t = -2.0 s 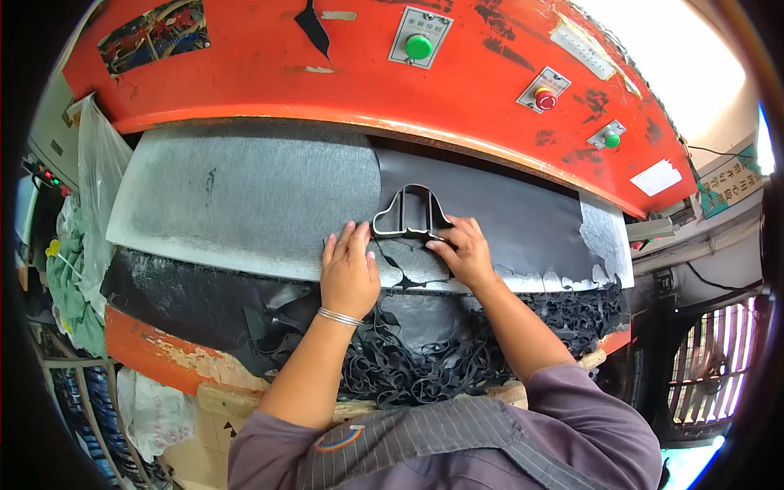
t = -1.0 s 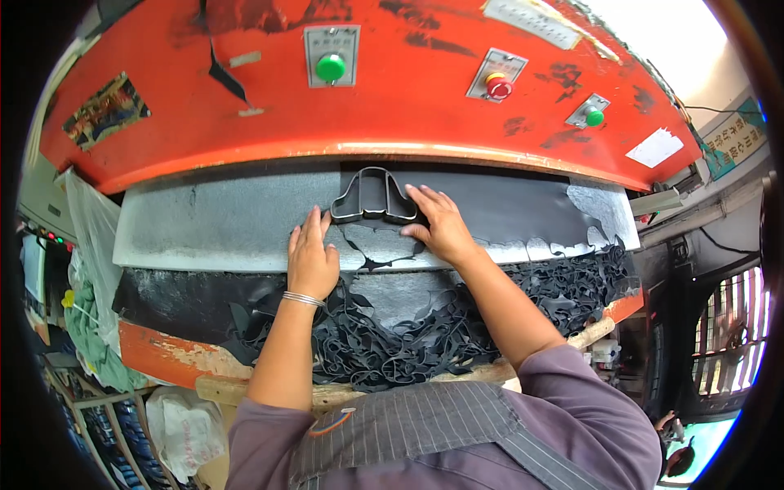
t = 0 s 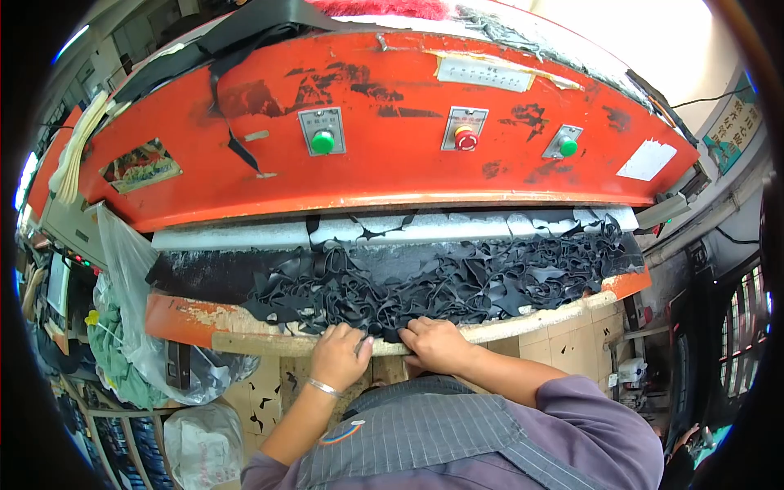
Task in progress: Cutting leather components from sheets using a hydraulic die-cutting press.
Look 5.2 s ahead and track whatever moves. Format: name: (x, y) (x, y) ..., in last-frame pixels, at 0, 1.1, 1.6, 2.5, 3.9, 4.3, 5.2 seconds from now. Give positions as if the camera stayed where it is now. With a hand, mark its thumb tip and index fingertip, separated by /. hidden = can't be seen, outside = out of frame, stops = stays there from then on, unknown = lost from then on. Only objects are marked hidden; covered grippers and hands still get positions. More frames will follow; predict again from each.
large bell-shaped metal cutting die: hidden (408, 162) (415, 168) (419, 177) (419, 194) (461, 194) (468, 196)
sliding press table with grey cutting board: (394, 245) (405, 260) stops
left hand: (370, 340)/(361, 340) (366, 204)/(352, 177) (391, 203)/(376, 171) (336, 105)/(335, 114) (372, 290)/(371, 286) (425, 217)/(420, 194) (429, 227)/(424, 193)
right hand: (407, 362)/(411, 342) (435, 158)/(437, 147) (431, 212)/(441, 181) (558, 93)/(585, 94) (409, 190)/(402, 187) (472, 190)/(484, 191) (488, 227)/(490, 201)

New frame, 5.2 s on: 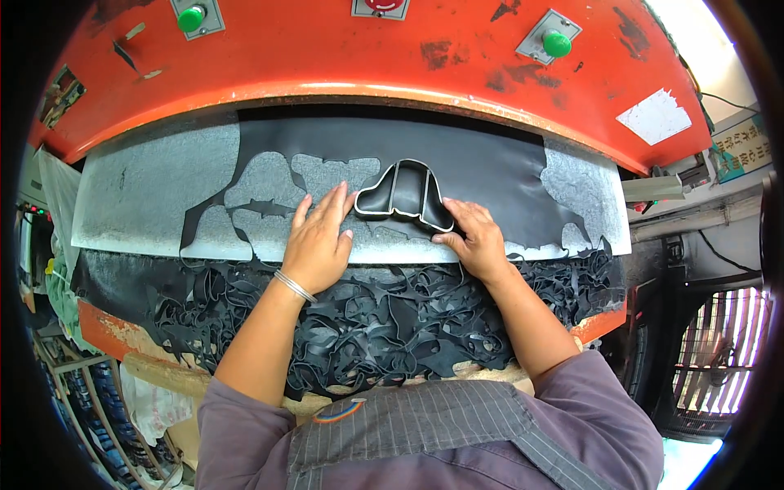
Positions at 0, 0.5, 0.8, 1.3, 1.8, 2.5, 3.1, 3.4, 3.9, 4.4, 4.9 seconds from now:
large bell-shaped metal cutting die: (408, 196) (404, 192) (409, 197) (435, 243) (413, 214) (389, 184) (459, 156) (458, 180) (466, 177) (479, 192) hidden
sliding press table with grey cutting board: (353, 257) (350, 254) (346, 259) (342, 283) (342, 256) (374, 245) stops
left hand: (345, 235)/(342, 183) (346, 233)/(341, 184) (349, 235)/(342, 185) (148, 193)/(158, 184) (363, 387)/(353, 374) (367, 285)/(357, 271) (379, 232)/(366, 185) (415, 202)/(391, 155) (418, 210)/(403, 159) (146, 97)/(155, 90) (84, 142)/(101, 168)
right hand: (436, 239)/(445, 200) (431, 237)/(442, 197) (435, 240)/(446, 200) (593, 154)/(640, 136) (394, 396)/(391, 362) (394, 194)/(388, 187) (485, 153)/(489, 159) (469, 205)/(485, 180) (469, 217)/(486, 182) (516, 147)/(550, 112) (577, 160)/(591, 159)

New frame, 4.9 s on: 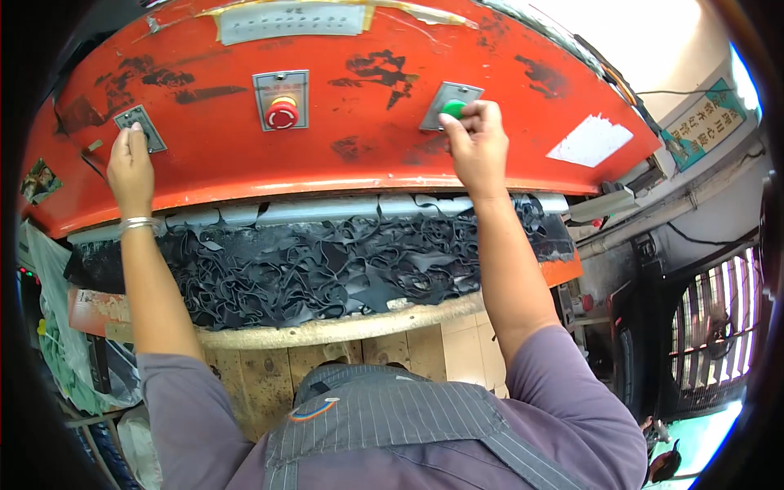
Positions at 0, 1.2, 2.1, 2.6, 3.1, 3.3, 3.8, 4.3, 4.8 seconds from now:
large bell-shaped metal cutting die: hidden (387, 169) (431, 186) (438, 186) (440, 183) (440, 183) (440, 183) (440, 183) (430, 170)
sliding press table with grey cutting board: (318, 224) (318, 224) (318, 224) (318, 224) (318, 224) (318, 224) (318, 224) (383, 213) (395, 222)
left hand: (139, 129)/(143, 151) (369, 229)/(365, 216) (398, 218)/(391, 182) (401, 221)/(395, 183) (338, 178)/(322, 154) (188, 123)/(194, 123) (331, 294)/(324, 300) (364, 323)/(359, 318) (379, 235)/(373, 209)
right hand: (445, 126)/(460, 124) (354, 195)/(352, 159) (451, 192)/(454, 191) (460, 222)/(462, 195) (462, 214)/(476, 182) (449, 164)/(467, 135) (403, 323)/(411, 295) (403, 330)/(400, 310) (413, 200)/(410, 161)

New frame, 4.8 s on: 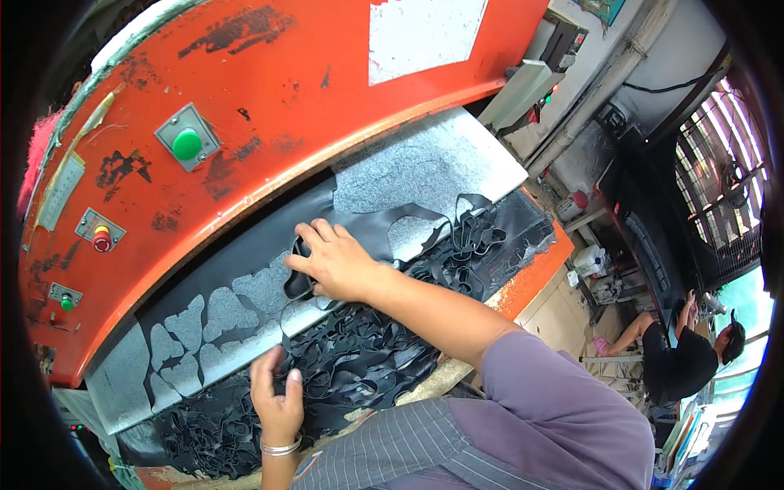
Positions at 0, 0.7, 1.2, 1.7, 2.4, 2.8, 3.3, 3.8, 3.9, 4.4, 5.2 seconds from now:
large bell-shaped metal cutting die: (306, 267) (331, 367) (379, 357) stops
small curved metal cutting die: hidden hidden hidden (525, 213) (392, 237) (393, 241) hidden hidden hidden (389, 251) (363, 235)
sliding press table with grey cutting board: (316, 316) (316, 316) (316, 316) (316, 316) (316, 316) (316, 316) (316, 316) (286, 340) (288, 334) (317, 332) (317, 332)
stack of cut black leather pieces: hidden (329, 370) (259, 392) (344, 351) (305, 368) (307, 376) (123, 415) (337, 442) (339, 437) (334, 429) (381, 308)
left hand: (294, 375)/(275, 351) (313, 376)/(303, 347) (263, 379)/(236, 366) (358, 351)/(337, 329) (298, 356)/(305, 352) (294, 359)/(300, 359) (103, 406)/(112, 409) (349, 460)/(332, 456) (357, 454)/(338, 452) (344, 429)/(334, 428) (390, 299)/(364, 289)
right hand: (319, 292)/(288, 258) (344, 396)/(336, 367) (446, 268)/(446, 244) (523, 232)/(525, 203) (403, 242)/(383, 220) (405, 247)/(384, 224) (269, 285)/(269, 240) (449, 404)/(438, 379) (449, 397)/(441, 377) (408, 252)/(380, 237) (385, 232)/(366, 213)

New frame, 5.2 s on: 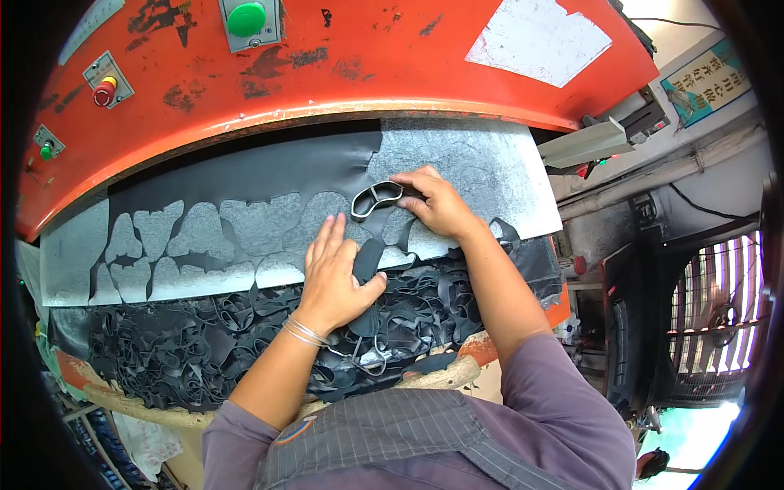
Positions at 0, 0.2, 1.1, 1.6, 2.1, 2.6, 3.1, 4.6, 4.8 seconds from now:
small curved metal cutting die: (377, 198) (386, 203) (382, 219) (379, 212) (376, 204) (374, 199) (355, 366) hidden hidden
sliding press table with grey cutting board: (300, 279) (300, 279) (300, 279) (300, 279) (275, 270) (160, 409) stops
stack of cut black leather pieces: (365, 284) (365, 294) (136, 236) (108, 304) (289, 408) (285, 392) (336, 425) outside outside
left hand: (379, 279)/(355, 256) (382, 289)/(362, 264) (108, 226)/(122, 231) (90, 296)/(98, 295) (299, 410)/(284, 405) (307, 391)/(290, 394) (349, 403)/(326, 379) outside outside/(375, 486)
right hand: (401, 206)/(392, 177) (407, 208)/(399, 179) (377, 219)/(389, 169) (342, 302)/(368, 275) (383, 391)/(383, 371) (387, 208)/(366, 183) (367, 397)/(352, 372) (243, 419)/(216, 407) (220, 384)/(193, 368)

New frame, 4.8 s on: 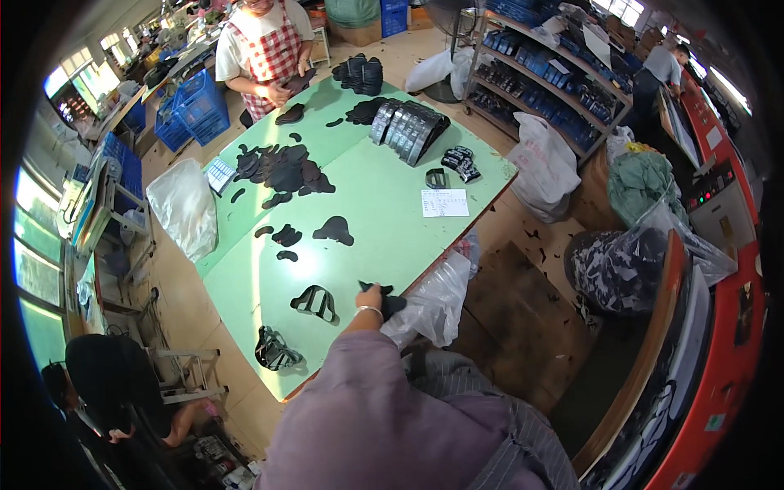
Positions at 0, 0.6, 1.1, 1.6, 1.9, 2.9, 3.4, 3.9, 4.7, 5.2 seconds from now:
large bell-shaped metal cutting die: (586, 477) (586, 477) (586, 477) (586, 477) (586, 477) (586, 477) (586, 477) (576, 481) (645, 421) (667, 374)
black leather sheet: hidden hidden hidden hidden hidden (637, 444) (647, 424) (658, 428) (658, 413) (660, 410)
stack of cut black leather pieces: (385, 300) (244, 148) (309, 225) (309, 225) (309, 225) hidden hidden hidden hidden hidden
left hand: (376, 280)/(373, 289) (200, 135)/(228, 122) (266, 236)/(283, 247) (376, 209)/(381, 213) (514, 187)/(514, 192) (668, 369)/(674, 361) (670, 344)/(674, 336) (648, 409)/(655, 409) (663, 345)/(666, 347) (661, 350)/(674, 345)
right hand: (630, 415)/(640, 405) (642, 405)/(653, 397) (649, 406)/(661, 402) (651, 413)/(663, 414) (648, 438)/(657, 443) outside outside (568, 478)/(566, 487) (640, 431)/(639, 432) (662, 376)/(666, 379)

